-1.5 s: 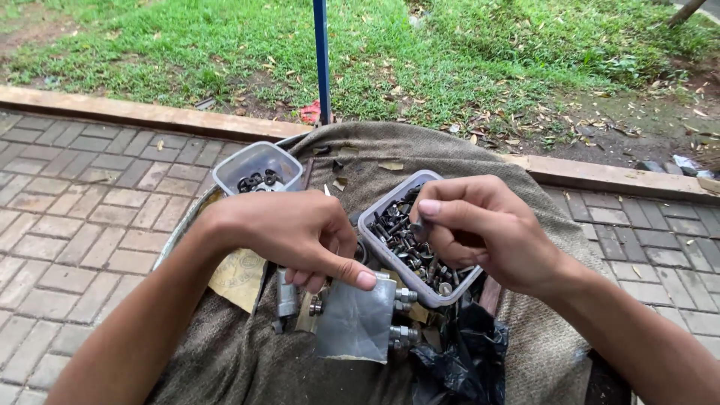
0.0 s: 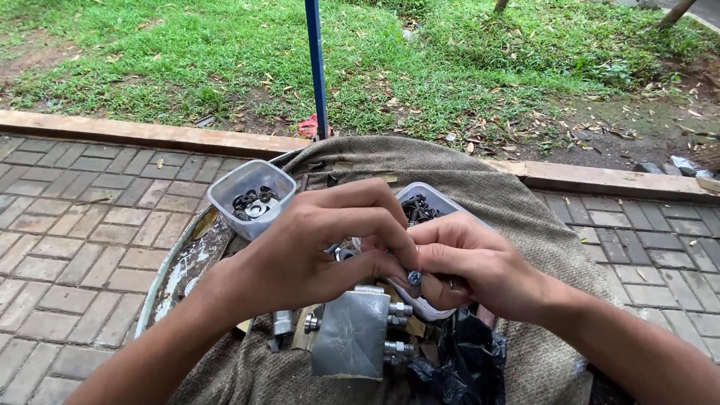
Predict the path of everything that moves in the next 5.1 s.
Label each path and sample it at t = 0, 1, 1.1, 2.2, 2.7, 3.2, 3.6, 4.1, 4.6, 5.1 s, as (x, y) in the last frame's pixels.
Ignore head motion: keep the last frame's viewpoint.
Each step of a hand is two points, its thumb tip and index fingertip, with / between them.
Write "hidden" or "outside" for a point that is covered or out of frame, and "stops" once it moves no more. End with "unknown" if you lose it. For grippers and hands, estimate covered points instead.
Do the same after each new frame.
small metal cross-head screw: (414, 277) (413, 245) (411, 246) (415, 267) (416, 270) (413, 270) stops
left hand: (409, 258)/(411, 265) (410, 258)/(410, 232) (411, 256)/(408, 233) (414, 271)/(411, 253) (413, 269)/(410, 255) stops
right hand: (410, 250)/(407, 286) (435, 259)/(432, 256) (438, 261)/(434, 254) (433, 268)/(428, 261) (430, 272)/(428, 261) (431, 270)/(428, 260) (432, 271)/(429, 261) (433, 269)/(430, 259) (431, 271)/(428, 260) (431, 264)/(427, 256)

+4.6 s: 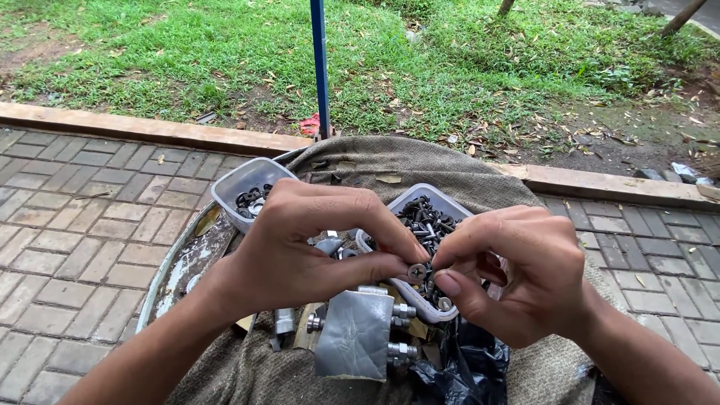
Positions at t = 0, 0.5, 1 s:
right hand: (438, 273)/(434, 263) (438, 266)/(434, 259) (423, 256)/(406, 248)

